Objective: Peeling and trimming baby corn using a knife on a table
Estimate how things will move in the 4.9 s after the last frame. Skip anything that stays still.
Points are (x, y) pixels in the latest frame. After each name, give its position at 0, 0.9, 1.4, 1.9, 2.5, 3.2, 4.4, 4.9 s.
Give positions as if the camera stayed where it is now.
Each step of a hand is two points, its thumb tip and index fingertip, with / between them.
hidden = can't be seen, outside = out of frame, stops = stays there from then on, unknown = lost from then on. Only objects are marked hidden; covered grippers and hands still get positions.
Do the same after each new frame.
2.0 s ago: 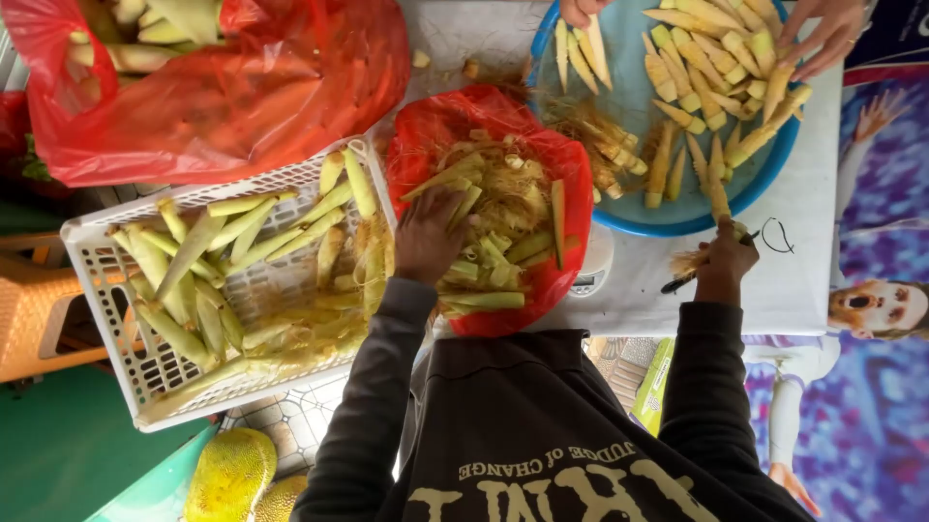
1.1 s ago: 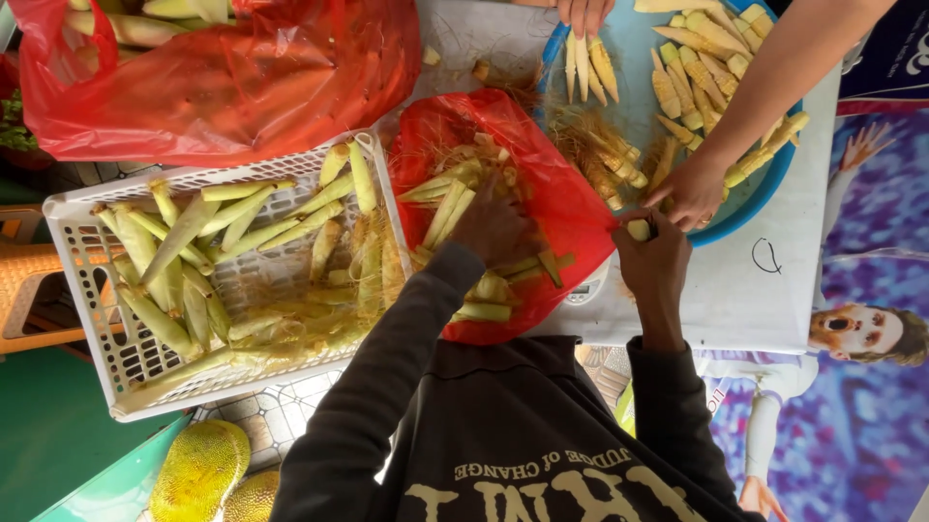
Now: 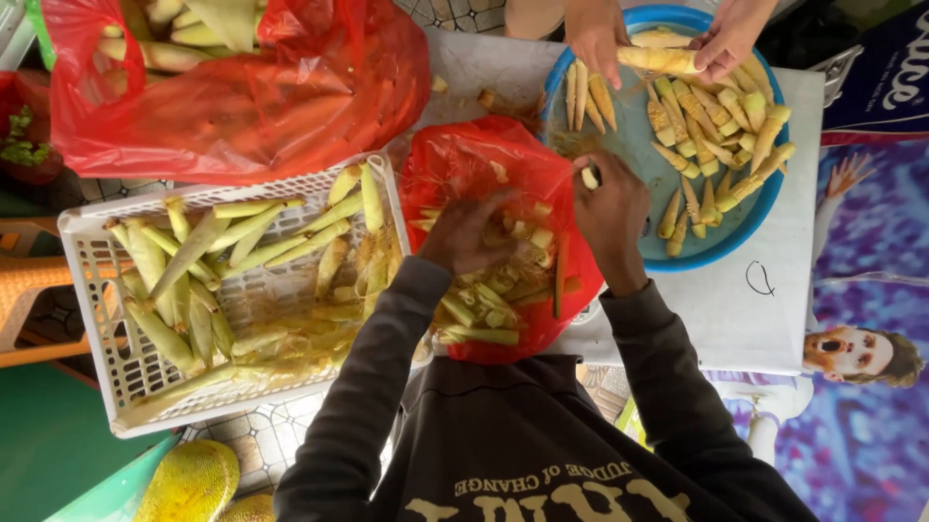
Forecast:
black-handled knife: (607, 211) (593, 194) (629, 200) (581, 262) (587, 224) (591, 265) (557, 326) (559, 331)
baby corn with silk: (589, 178) (571, 176) (560, 175) (567, 196) (575, 221) (576, 260) (551, 254) (545, 251)
left hand: (521, 243)/(522, 190) (525, 230)/(519, 215) (488, 191)/(477, 182) (493, 152)/(439, 114) (498, 228)/(495, 146) (548, 277)/(536, 259) (557, 303)/(522, 291) (499, 254)/(497, 285)
right hand: (582, 166)/(579, 164) (532, 211)/(516, 185) (546, 165)/(546, 153) (513, 244)/(498, 208) (547, 215)/(549, 208) (551, 263)/(554, 253) (541, 257)/(540, 275) (558, 260)/(547, 275)

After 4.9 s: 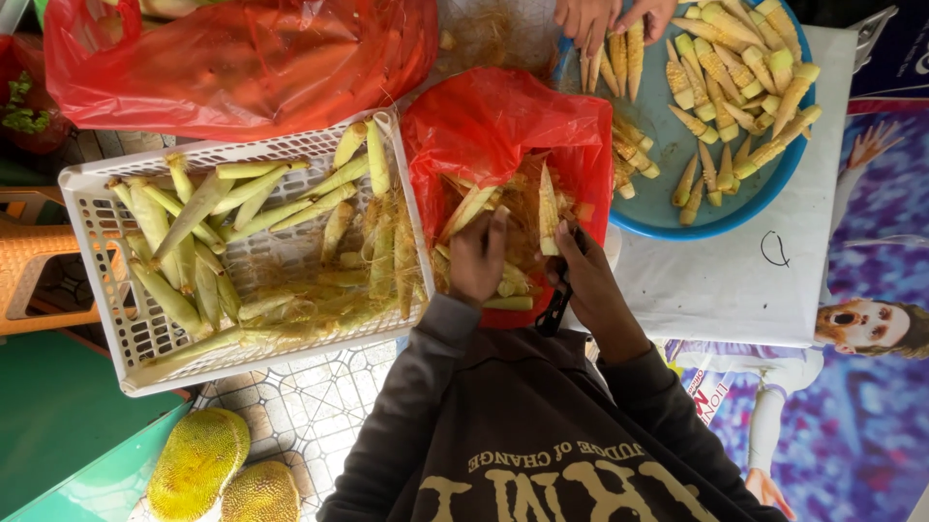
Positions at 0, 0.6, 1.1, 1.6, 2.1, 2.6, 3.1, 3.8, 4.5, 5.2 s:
black-handled knife: (560, 293) (559, 297) (581, 305) (576, 299) (583, 292) (586, 274) (572, 270) (553, 306) (530, 306) (526, 297)
baby corn with silk: (547, 212) (536, 219) (538, 252) (531, 253) (538, 244) (542, 239) (533, 227) (550, 224) (542, 220) (541, 223)
left hand: (500, 213)/(498, 246) (516, 205)/(525, 191) (478, 195)/(509, 217) (505, 211)/(512, 222) (497, 197)/(514, 232) (489, 207)/(492, 239) (510, 210)/(510, 246) (517, 232)/(524, 250) (503, 217)/(511, 236) (515, 241)/(523, 235)
right hand: (560, 220)/(549, 237) (554, 229)/(546, 250) (559, 261)/(550, 280) (553, 261)/(546, 272) (559, 253)/(554, 259) (549, 254)/(564, 243) (545, 250)/(554, 246) (560, 246)/(552, 261) (547, 234)/(540, 249) (548, 226)/(533, 231)

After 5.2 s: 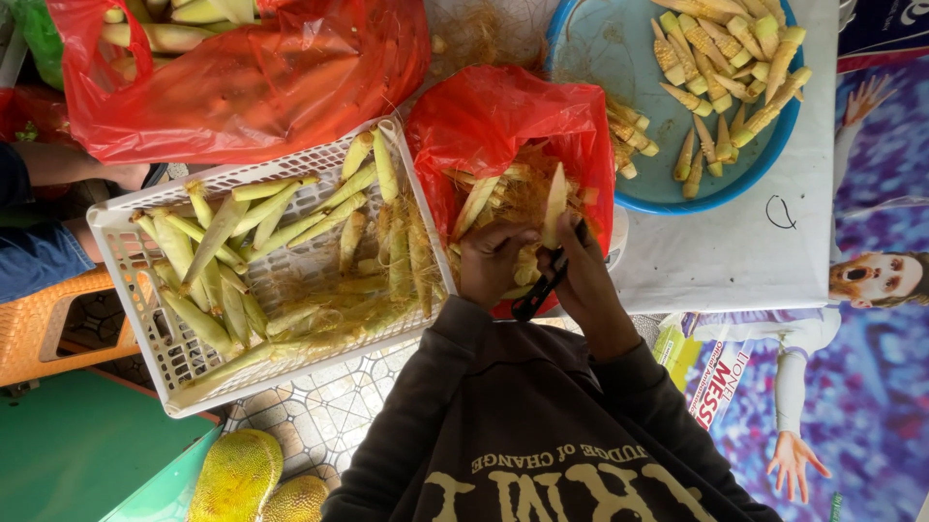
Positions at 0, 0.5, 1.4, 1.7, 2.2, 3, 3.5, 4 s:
black-handled knife: (547, 280) (579, 275) (576, 284) (566, 294) (569, 282) (567, 277) (549, 291) (559, 306)
baby corn with silk: (555, 207) (585, 205) (552, 220) (544, 229) (547, 216) (544, 208) (541, 216) (534, 241)
left hand: (531, 227)/(538, 220) (561, 209)/(558, 188) (493, 187)/(506, 201) (524, 177)/(538, 193) (536, 198)/(523, 224) (553, 239)/(541, 217) (527, 229)/(525, 221) (524, 196)/(518, 205)
right hand: (562, 209)/(547, 216) (582, 222)/(576, 218) (552, 243)/(565, 222) (560, 237)/(550, 239) (551, 241)/(561, 228) (553, 227)/(556, 220) (543, 232)/(541, 227) (539, 261)/(542, 258)

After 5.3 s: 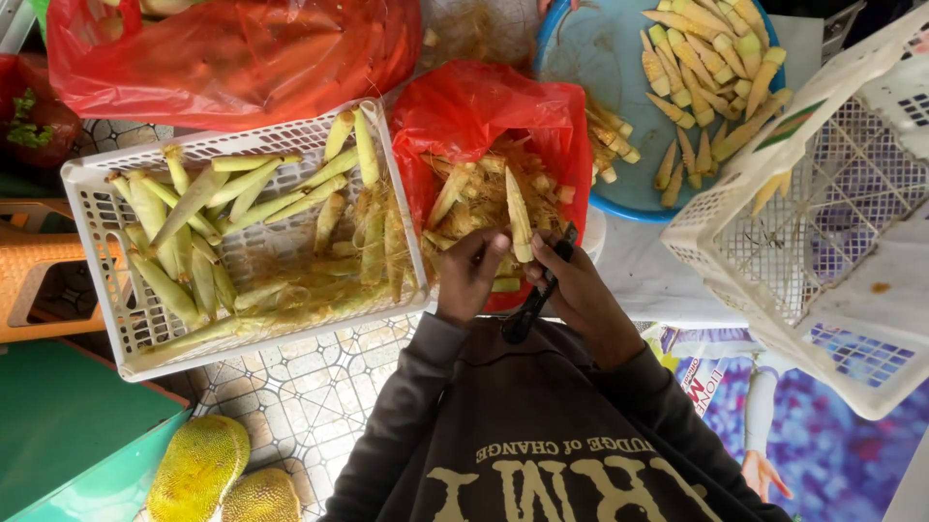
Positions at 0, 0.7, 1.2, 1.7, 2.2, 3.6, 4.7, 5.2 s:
black-handled knife: (539, 293) (527, 296) (533, 298) (546, 287) (541, 293) (623, 290) (654, 219) (575, 272)
baby corn with silk: (518, 216) (501, 225) (514, 221) (521, 238) (514, 241) (636, 210) (700, 144) (700, 144)
left hand: (507, 231)/(513, 236) (499, 238)/(498, 240) (508, 232)/(507, 246) (512, 237)/(505, 249) (499, 235)/(498, 254) (474, 239)/(468, 231) (451, 204)/(443, 173) (478, 220)/(470, 200)
right hand: (533, 239)/(524, 234) (521, 245)/(515, 237) (530, 238)/(523, 254) (528, 246)/(527, 241) (526, 236)/(520, 232) (662, 245)/(641, 225) (684, 169)/(693, 173) (590, 228)/(585, 217)

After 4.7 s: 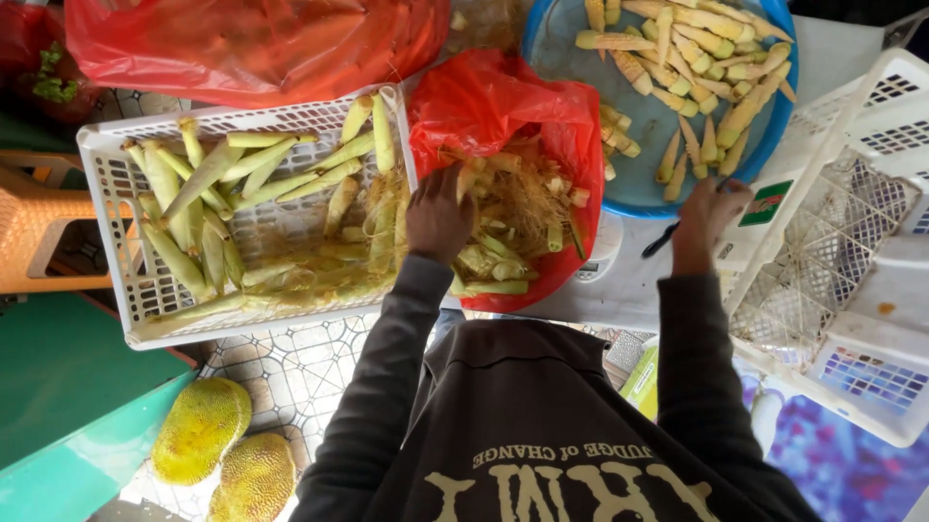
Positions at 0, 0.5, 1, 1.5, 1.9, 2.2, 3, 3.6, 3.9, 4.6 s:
black-handled knife: (678, 226) (590, 276) (616, 269) (645, 262) (591, 286) (581, 284) (589, 286) (579, 295) (570, 295) (572, 284)
baby corn with silk: hidden hidden (615, 131) (649, 163) (555, 229) (529, 256) (538, 239) (542, 223) (546, 213) (564, 196)
left hand: (468, 195)/(463, 162) (495, 214)/(488, 192) (467, 267)/(471, 249) (587, 225)/(605, 236) (532, 177)/(560, 199) (468, 153)/(486, 172) (486, 180)/(498, 195) (537, 238)/(528, 262) (536, 233)/(538, 232) (556, 234)/(545, 228)
right hand: (716, 176)/(726, 182) (611, 233)/(607, 221) (606, 139)/(624, 128) (659, 192)/(652, 203) (567, 247)/(573, 256) (545, 276)/(556, 283) (557, 268)/(570, 273) (555, 258)/(562, 261) (560, 248)/(555, 244) (568, 241)/(561, 235)

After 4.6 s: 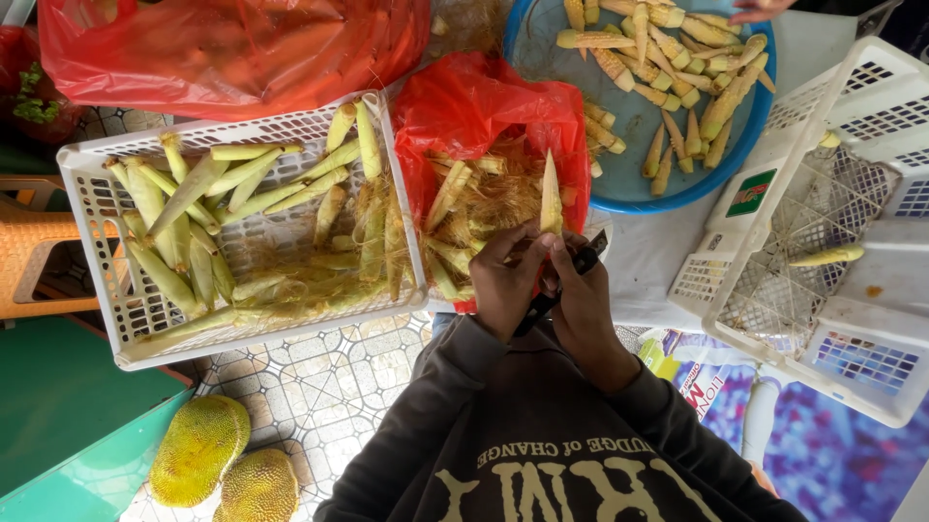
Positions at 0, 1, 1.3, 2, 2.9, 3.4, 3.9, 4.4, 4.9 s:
black-handled knife: (563, 283) (565, 277) (567, 274) (543, 277) (535, 285) (535, 288) (533, 287) (532, 282) (526, 278)
baby corn with silk: (550, 196) (554, 226) (566, 220) (546, 210) (502, 246) (508, 242) (501, 247) (499, 245) (488, 251)
left hand: (543, 234)/(533, 228) (537, 247)/(527, 228) (532, 250)/(529, 234) (520, 243)/(505, 214) (464, 216)/(473, 220) (479, 220)/(478, 224) (460, 206)/(470, 208) (485, 213)/(481, 202) (477, 199)/(485, 205)
right hand: (556, 241)/(550, 235) (554, 234)/(558, 212) (558, 230)/(552, 224) (550, 234)/(530, 224) (512, 262)/(507, 250) (514, 260)/(510, 249) (513, 260)/(508, 245) (509, 259)/(505, 246) (495, 263)/(493, 249)

